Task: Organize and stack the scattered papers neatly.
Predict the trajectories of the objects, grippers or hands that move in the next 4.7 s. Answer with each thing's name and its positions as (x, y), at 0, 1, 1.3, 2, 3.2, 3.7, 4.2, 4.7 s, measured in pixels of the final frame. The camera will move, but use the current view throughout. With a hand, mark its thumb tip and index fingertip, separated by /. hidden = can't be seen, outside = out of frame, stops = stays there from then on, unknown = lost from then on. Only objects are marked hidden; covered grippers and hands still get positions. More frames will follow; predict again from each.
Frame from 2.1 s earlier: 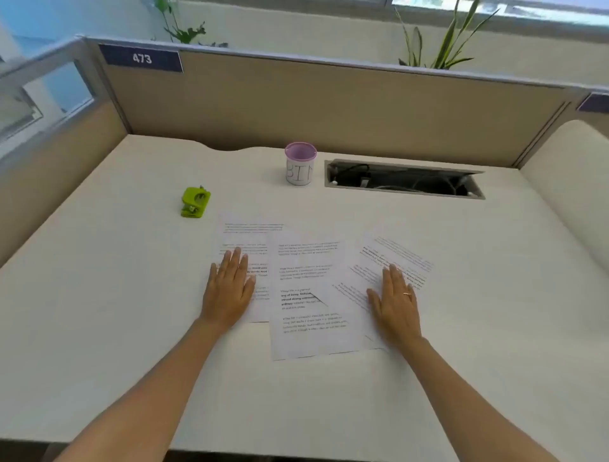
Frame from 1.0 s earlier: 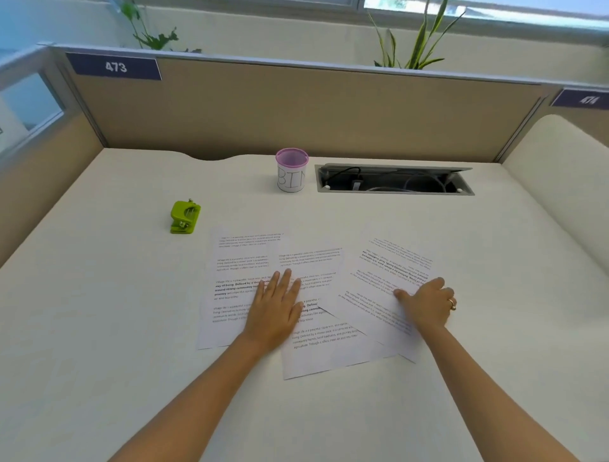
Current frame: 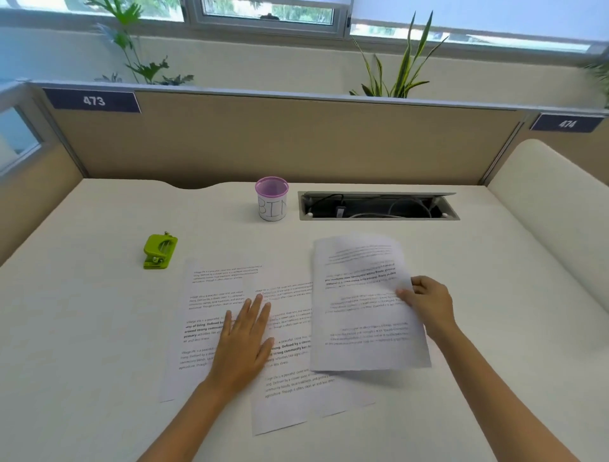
printed paper sheet: (365, 303) (304, 232) (267, 283) (263, 324) (256, 323) (264, 316) (291, 325) (294, 331)
printed paper sheet: (295, 352) (295, 352) (295, 352) (327, 342) hidden hidden hidden hidden
left hand: (272, 335)/(266, 303) (266, 227)/(268, 231) (229, 291)/(231, 288) (230, 327)/(233, 321) (218, 314)/(229, 314) (236, 316)/(237, 304) (211, 313)/(178, 308) (207, 322)/(176, 313)
right hand: (398, 292)/(401, 288) (387, 204)/(417, 170) (342, 299)/(368, 273) (327, 328)/(344, 307) (306, 299)/(306, 299) (306, 299)/(321, 293) (330, 304)/(331, 303) (334, 310)/(333, 311)

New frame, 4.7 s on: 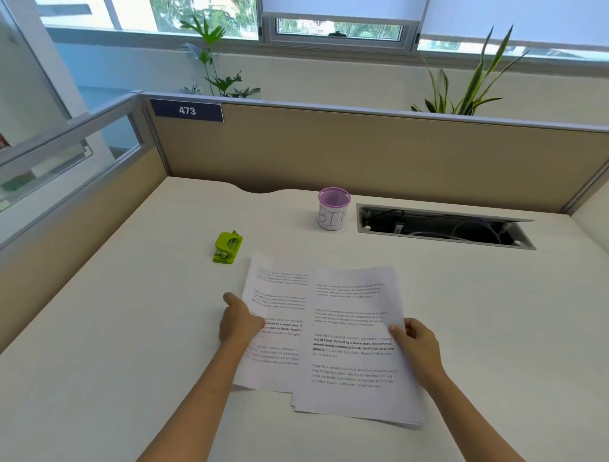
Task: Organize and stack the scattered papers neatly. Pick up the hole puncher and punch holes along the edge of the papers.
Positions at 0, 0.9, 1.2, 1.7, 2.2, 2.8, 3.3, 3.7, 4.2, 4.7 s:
printed paper sheet: (355, 343) (376, 403) hidden hidden hidden hidden hidden hidden hidden hidden
printed paper sheet: (278, 322) (338, 324) (349, 343) (348, 287) (351, 272) (341, 266) (320, 257) (322, 260) (329, 270) (341, 249)
left hand: (267, 320)/(240, 307) (300, 310)/(297, 307) (316, 327)/(301, 316) (317, 275)/(322, 270) (323, 274)/(320, 263) (317, 223)/(278, 139) (275, 238)/(285, 233) (270, 236)/(274, 232) (285, 270)/(281, 259) (288, 232)/(247, 186)
right hand: (392, 328)/(391, 329) (404, 312)/(410, 342) (383, 333)/(386, 333) (389, 291)/(379, 280) (371, 291)/(371, 279) (379, 260)/(374, 262) (394, 242)/(396, 221) (374, 263)/(375, 256) (370, 288)/(372, 280) (396, 239)/(393, 246)

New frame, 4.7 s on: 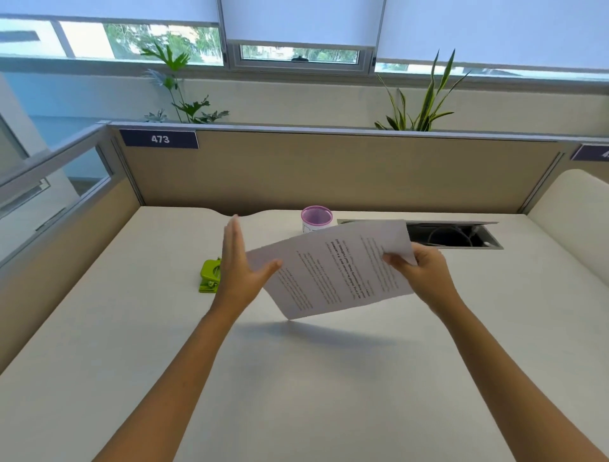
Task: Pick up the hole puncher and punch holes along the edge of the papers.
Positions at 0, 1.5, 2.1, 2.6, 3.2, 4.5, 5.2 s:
printed paper sheet: (335, 269) (334, 281) (340, 276) (343, 290) (347, 260) (336, 245) (347, 272)
left hand: (281, 257)/(235, 214) (312, 291)/(310, 280) (313, 299)/(284, 272) (316, 268)/(321, 255) (289, 259)/(291, 247) (301, 284)/(295, 269) (238, 291)/(244, 286)
right hand: (385, 254)/(383, 261) (356, 289)/(356, 281) (368, 287)/(367, 279) (378, 267)/(375, 273) (416, 264)/(400, 248) (379, 271)/(377, 260) (371, 285)/(372, 280)

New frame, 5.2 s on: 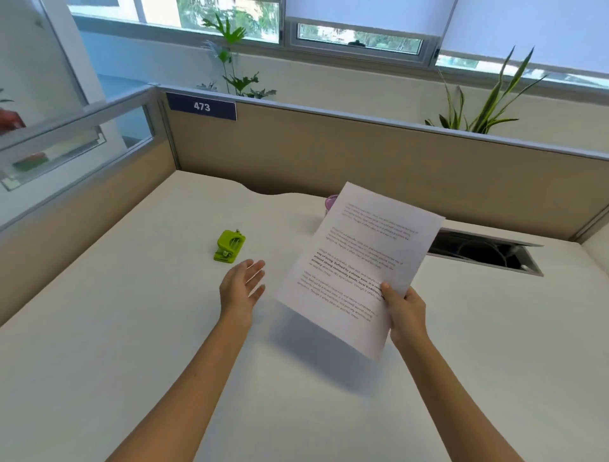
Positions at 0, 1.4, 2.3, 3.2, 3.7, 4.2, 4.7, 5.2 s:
printed paper sheet: (360, 267) (294, 301) (283, 317) stops
green hole puncher: (229, 246) (221, 267) (229, 300) (229, 300) (234, 301) stops
left hand: (247, 264)/(254, 261) (227, 263)/(215, 270) (234, 292)/(226, 297) (238, 294)/(227, 297) (241, 293)/(233, 287) (239, 296)/(231, 286) (238, 299)/(225, 292) (238, 297)/(226, 293)
right hand: (382, 285)/(384, 280) (316, 305)/(318, 307) (307, 319)/(309, 320) stops

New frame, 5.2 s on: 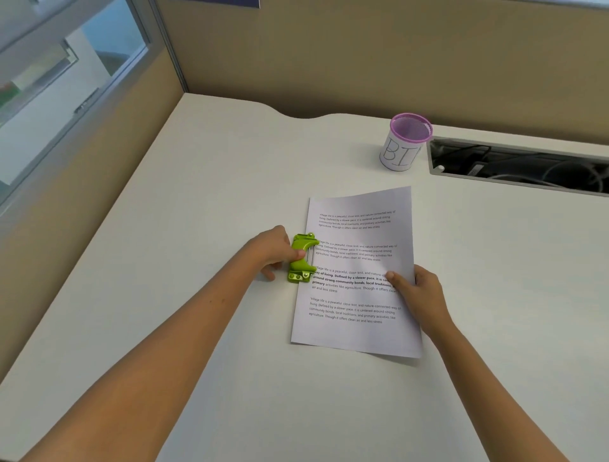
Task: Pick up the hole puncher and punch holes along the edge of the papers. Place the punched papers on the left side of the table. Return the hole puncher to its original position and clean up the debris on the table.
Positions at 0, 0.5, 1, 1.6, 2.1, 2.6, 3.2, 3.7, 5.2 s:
printed paper sheet: (359, 272) (363, 272) (394, 244) (429, 223) (424, 220) (407, 180) (229, 171) (192, 171) (178, 157)
left hand: (305, 254)/(288, 249) (303, 249)/(292, 242) (334, 205)/(321, 198) (378, 229)/(381, 217) (376, 244)/(373, 235) (354, 227)/(355, 210) (179, 195)/(182, 185) (157, 184)/(151, 167) (187, 179)/(173, 159)
right hand: (389, 272)/(391, 275) (391, 273)/(394, 274) (429, 255)/(425, 249) (445, 251)/(448, 240) (438, 258)/(440, 240) (424, 243)/(426, 230) (241, 220)/(249, 208) (204, 194)/(228, 170) (257, 153)/(276, 157)

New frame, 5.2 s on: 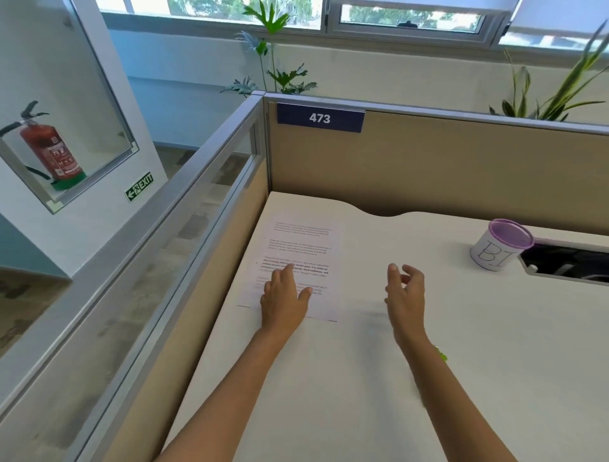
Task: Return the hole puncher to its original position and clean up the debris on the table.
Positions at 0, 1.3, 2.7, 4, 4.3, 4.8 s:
green hole puncher: (441, 357) (422, 373) (400, 313) stops
left hand: (309, 286)/(291, 263) (421, 366)/(415, 364) (395, 303)/(384, 303) (395, 387)/(377, 360) stops
right hand: (393, 266)/(400, 266) (585, 454)/(572, 438) (554, 427)/(544, 416) (464, 393)/(444, 379) (479, 405)/(464, 390) (467, 451)/(457, 436)

